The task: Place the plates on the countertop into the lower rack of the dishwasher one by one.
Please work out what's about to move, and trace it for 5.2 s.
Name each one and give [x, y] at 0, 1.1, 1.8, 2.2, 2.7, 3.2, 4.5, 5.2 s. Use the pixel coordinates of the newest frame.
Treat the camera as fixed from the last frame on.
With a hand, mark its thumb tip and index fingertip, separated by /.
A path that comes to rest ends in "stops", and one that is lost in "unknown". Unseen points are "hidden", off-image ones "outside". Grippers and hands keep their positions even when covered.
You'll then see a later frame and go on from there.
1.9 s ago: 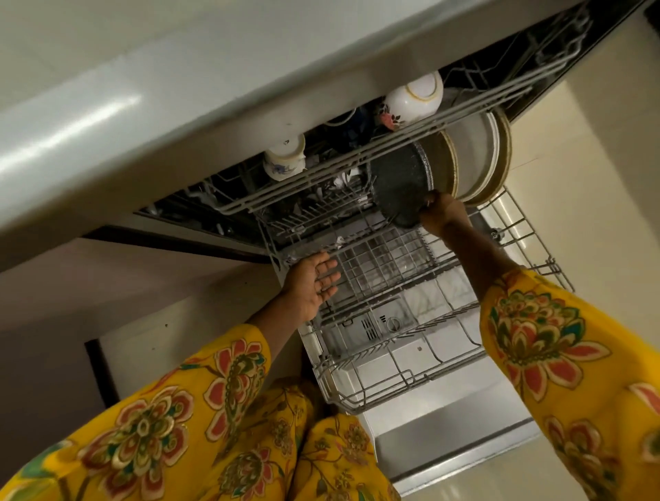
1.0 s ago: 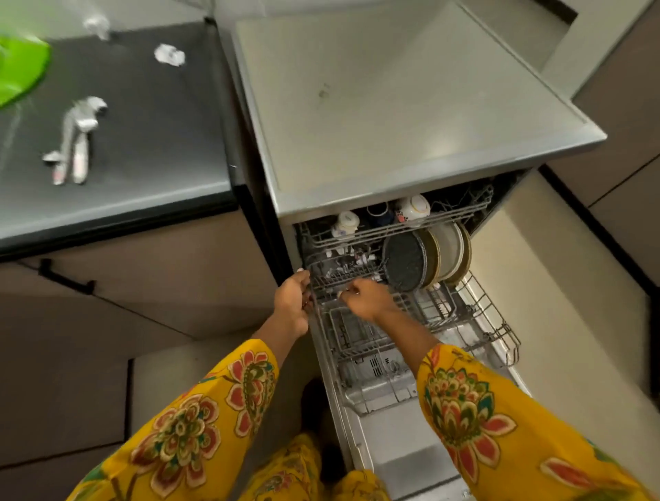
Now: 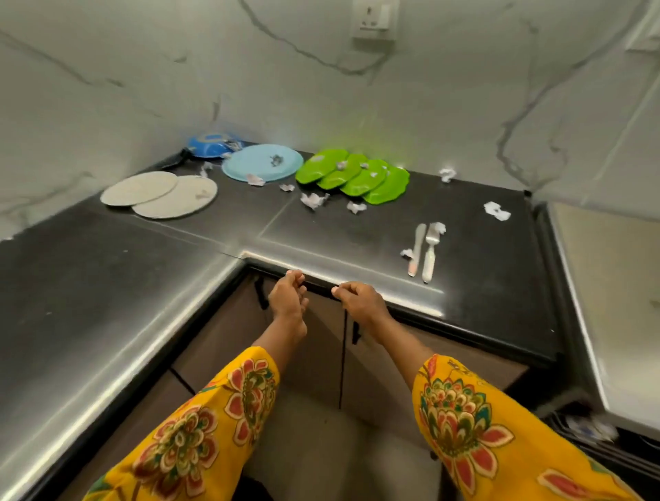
larger off-white plate: [177, 197] [177, 197] [182, 197] [194, 199] [217, 207] [282, 247] [607, 478] outside
left hand: [294, 274]/[306, 272] [164, 207]/[169, 208] [151, 188]/[145, 200] [161, 199]/[153, 211] [182, 213]/[179, 217] [232, 248]/[232, 242] [531, 414]/[533, 413] outside
right hand: [332, 288]/[334, 294] [213, 209]/[217, 212] [207, 188]/[215, 177] [219, 187]/[231, 176] [249, 203]/[252, 201] [323, 238]/[324, 236] outside outside

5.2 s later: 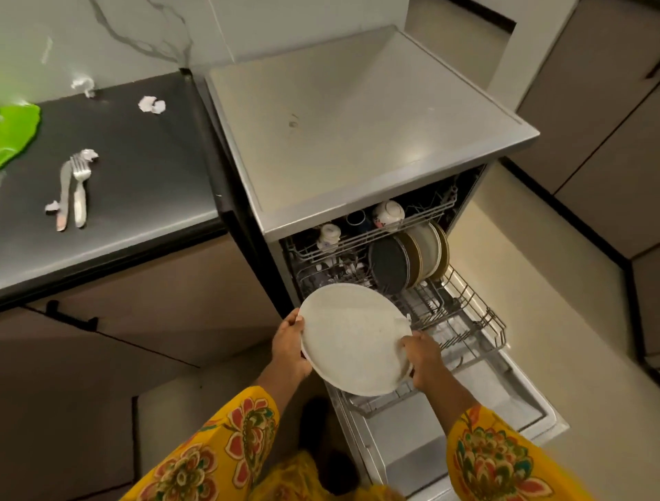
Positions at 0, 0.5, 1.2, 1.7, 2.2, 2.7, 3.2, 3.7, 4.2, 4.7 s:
larger off-white plate: [356, 339] [354, 312] [351, 285] [355, 279] stops
left hand: [303, 322]/[304, 312] [323, 288]/[322, 291] [333, 266]/[335, 270] [341, 263]/[342, 266] [338, 281]/[338, 280] [316, 284]/[319, 279] [170, 304]/[182, 297] outside outside outside
right hand: [405, 344]/[405, 335] [375, 344]/[379, 336] [360, 310]/[365, 312] [361, 302]/[364, 305] [367, 297]/[364, 295] [351, 297]/[351, 298] [217, 308]/[221, 318] outside outside outside

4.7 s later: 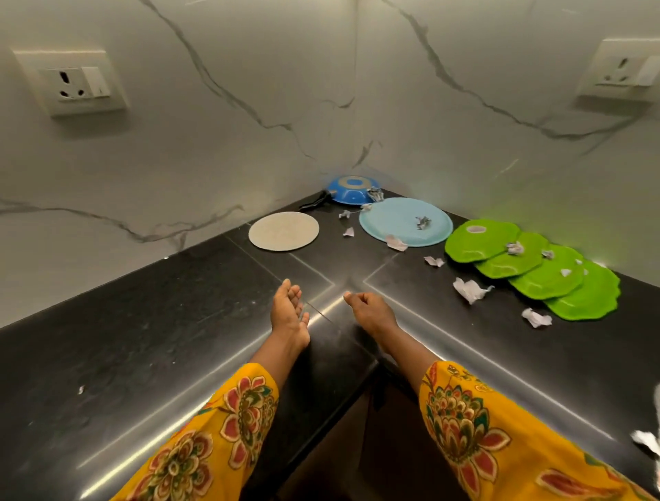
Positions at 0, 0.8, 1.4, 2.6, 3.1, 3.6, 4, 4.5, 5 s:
smaller speckled cream plate: [284, 230] [284, 230] [288, 234] [402, 365] [557, 490] outside hidden hidden outside
left hand: [294, 279]/[302, 283] [263, 225]/[258, 236] [257, 220]/[262, 224] [352, 344]/[355, 355] [475, 437]/[490, 445] outside outside unknown
right hand: [345, 292]/[351, 308] [307, 237]/[315, 234] [304, 224]/[318, 221] [452, 363]/[464, 361] outside outside unknown

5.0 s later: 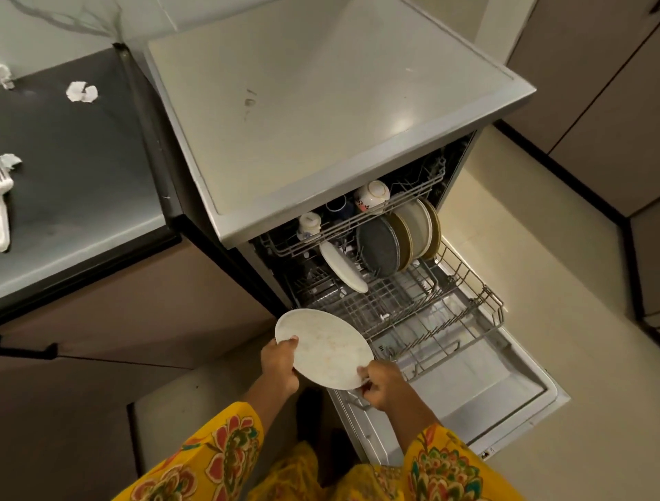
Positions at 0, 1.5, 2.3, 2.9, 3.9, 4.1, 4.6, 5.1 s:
smaller speckled cream plate: [324, 348] [322, 276] [321, 277] [321, 277] hidden hidden hidden hidden
left hand: [298, 340]/[290, 335] [298, 289]/[300, 288] [284, 305]/[288, 302] [169, 313]/[177, 311] outside outside outside outside
right hand: [359, 380]/[359, 369] [330, 300]/[333, 295] [322, 308]/[319, 310] [211, 302]/[208, 311] outside outside outside outside

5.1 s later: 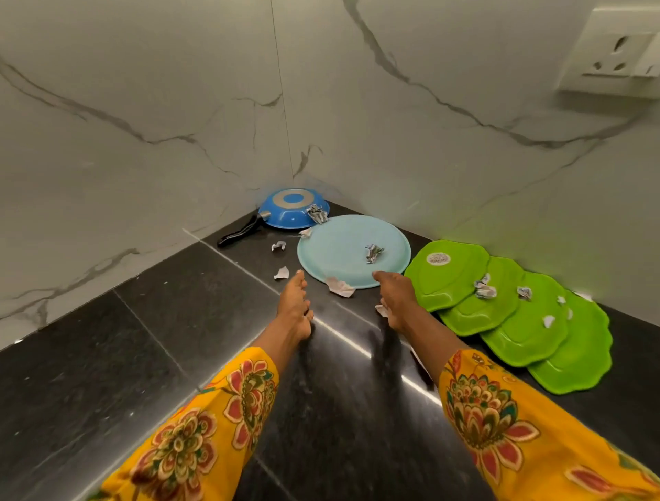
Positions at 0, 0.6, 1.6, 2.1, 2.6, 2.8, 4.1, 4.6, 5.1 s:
large light blue plate: [354, 251] [353, 246] [370, 289] [485, 467] outside outside hidden outside outside
crumpled grey printed paper: [373, 253] [373, 246] [359, 260] [352, 266] stops
left hand: [307, 270]/[308, 283] [315, 243]/[327, 244] [284, 289]/[300, 294] [358, 434]/[366, 421] outside outside unknown
right hand: [372, 274]/[375, 283] [376, 264]/[390, 268] [457, 283]/[467, 281] outside outside unknown

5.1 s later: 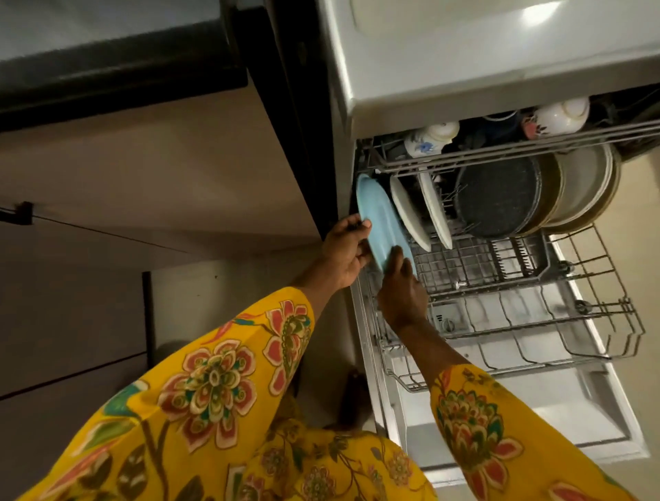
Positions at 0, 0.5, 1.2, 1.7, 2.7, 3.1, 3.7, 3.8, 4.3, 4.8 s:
large light blue plate: [384, 227] [373, 200] [367, 191] [369, 204] [337, 290] hidden hidden hidden hidden hidden
left hand: [372, 228]/[374, 222] [341, 262]/[344, 256] [326, 284]/[333, 278] [320, 285]/[330, 281] [24, 218]/[14, 215] outside unknown
right hand: [383, 273]/[395, 249] [378, 256]/[392, 223] [370, 229]/[381, 209] [360, 250]/[380, 217] [131, 253]/[169, 193] outside outside outside outside outside

